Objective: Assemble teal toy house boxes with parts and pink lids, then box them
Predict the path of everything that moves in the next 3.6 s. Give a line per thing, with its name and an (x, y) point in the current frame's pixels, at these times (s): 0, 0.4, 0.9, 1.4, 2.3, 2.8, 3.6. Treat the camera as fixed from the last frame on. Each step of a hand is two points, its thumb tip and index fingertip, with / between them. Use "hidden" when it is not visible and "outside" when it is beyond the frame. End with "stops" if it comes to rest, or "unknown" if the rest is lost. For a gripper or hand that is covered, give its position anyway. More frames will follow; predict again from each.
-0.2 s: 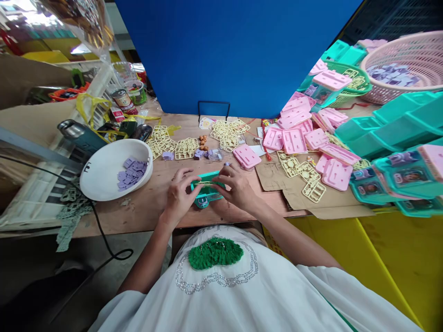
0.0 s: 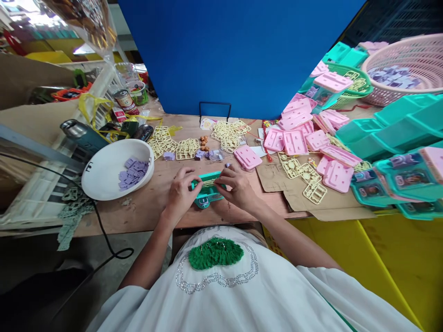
bunch of cream plastic part frames: (208, 184) (207, 186) (215, 193) stops
small white sticker sheet: hidden hidden hidden hidden (197, 170) (211, 184) hidden
left hand: (200, 181)/(201, 182) (201, 183)/(202, 178) (206, 188)/(210, 187) (183, 198)/(185, 192) (201, 178)/(197, 169) (208, 193)/(207, 182) (208, 192)/(208, 186)
right hand: (213, 184)/(213, 188) (217, 184)/(214, 187) (217, 135)/(215, 139) unknown

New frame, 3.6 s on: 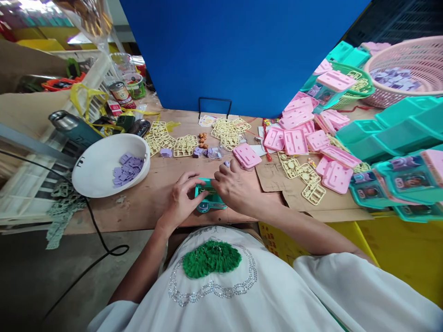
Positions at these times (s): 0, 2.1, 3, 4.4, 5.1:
small colorful toy figure: hidden (295, 144) (229, 177) hidden hidden
pink roof lid: (246, 156) (246, 156) (246, 156) (246, 156) (255, 148)
left hand: (206, 191)/(206, 184) (173, 189)/(171, 185) (206, 191)/(214, 178) (211, 208)/(202, 174) (192, 183)/(182, 167)
right hand: (216, 186)/(216, 188) (295, 151)/(294, 152) (234, 174)/(233, 175) (241, 183)/(232, 182) (248, 159)/(253, 138)

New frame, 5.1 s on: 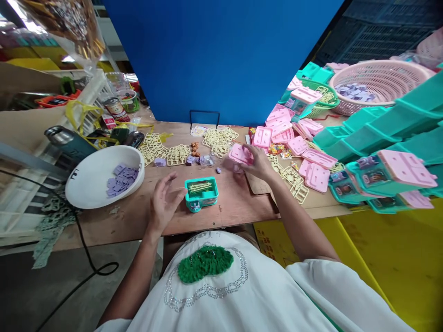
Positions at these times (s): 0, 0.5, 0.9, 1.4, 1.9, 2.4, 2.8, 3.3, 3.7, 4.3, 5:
teal toy house box with stickers: (201, 194) (201, 194) (200, 193) (202, 195) (200, 195) (199, 195) (197, 199) (196, 203) (201, 202) (207, 198) (205, 201)
pink roof lid: (242, 155) (217, 166) (214, 167) (227, 165) (225, 166) (214, 182) (202, 189) (198, 190) (201, 190) (211, 214) (203, 188)
left hand: (185, 190)/(175, 175) (210, 183)/(211, 182) (202, 204)/(185, 172) (202, 210)/(189, 181) unknown
right hand: (237, 165)/(240, 146) (226, 174)/(223, 153) (218, 178)/(210, 156) (231, 171)/(225, 153) (230, 175)/(224, 159) (216, 195)/(208, 173) (206, 201)/(193, 185) (203, 202)/(189, 188) (205, 193)/(203, 175) (213, 201)/(209, 180) (209, 203)/(199, 182)

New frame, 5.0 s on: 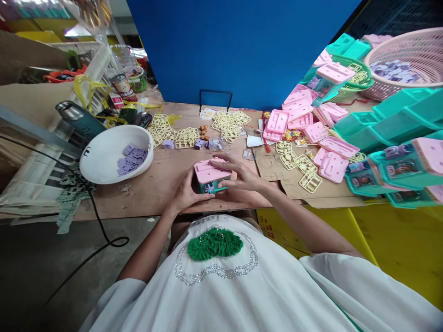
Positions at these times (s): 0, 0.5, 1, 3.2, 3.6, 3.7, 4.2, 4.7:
teal toy house box with stickers: (213, 184) (212, 183) (220, 180) outside stops
pink roof lid: (212, 170) (210, 166) (226, 164) outside stops
plain teal toy house box: hidden hidden hidden outside outside outside (328, 137) (220, 176)
left hand: (213, 195)/(200, 162) (197, 165)/(209, 165) (211, 173)/(203, 156) unknown
right hand: (219, 185)/(209, 164) (213, 168)/(207, 162) (223, 181)/(221, 152) outside outside outside (385, 142)/(359, 159) (232, 177)/(237, 160)

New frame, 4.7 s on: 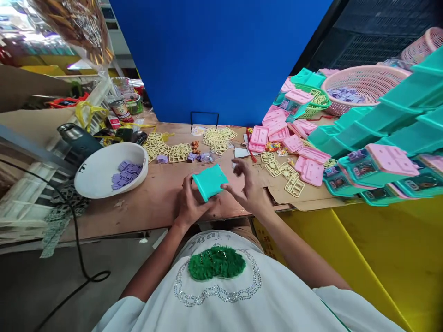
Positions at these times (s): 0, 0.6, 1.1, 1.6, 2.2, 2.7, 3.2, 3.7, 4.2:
plain teal toy house box: (210, 183) (209, 180) (211, 175) (216, 185) (209, 186) (199, 182) (205, 173) stops
bunch of cream plastic part frames: hidden hidden hidden hidden hidden hidden (221, 142) (212, 176) (238, 182)
left hand: (218, 196)/(199, 176) (223, 191)/(202, 177) (221, 192)/(202, 174) (199, 174)/(217, 186) (210, 206)/(198, 181) (193, 194)/(185, 176) (195, 195)/(184, 173) (213, 163)/(215, 162) (230, 167)/(239, 171)
right hand: (220, 183)/(225, 168) (222, 162)/(212, 175) (222, 165)/(209, 171) (225, 211)/(211, 174) (207, 207)/(205, 166) (220, 151)/(217, 148) (221, 139)/(224, 141) (251, 162)/(253, 161) (267, 170)/(259, 167)

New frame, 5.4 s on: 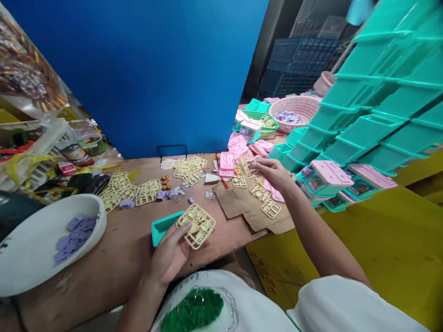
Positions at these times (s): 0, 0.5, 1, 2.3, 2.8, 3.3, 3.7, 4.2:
bunch of cream plastic part frames: (196, 226) (172, 228) (170, 224) (181, 227) (176, 225) (164, 225) (170, 225) (170, 225)
single cream plastic part frame: hidden (208, 259) (211, 254) (221, 206) stops
left hand: (194, 222)/(194, 213) (175, 225)/(178, 214) (163, 225)/(168, 213) (180, 227)/(179, 213) (170, 222)/(173, 213) (161, 229)/(157, 217) (165, 227)/(165, 218) (147, 239)/(146, 231)
right hand: (249, 163)/(248, 167) (212, 195)/(212, 194) (210, 258)/(209, 244) (189, 228)/(197, 221) (181, 220)/(184, 218) (169, 224)/(169, 220) (206, 191)/(206, 187) (235, 163)/(238, 166)

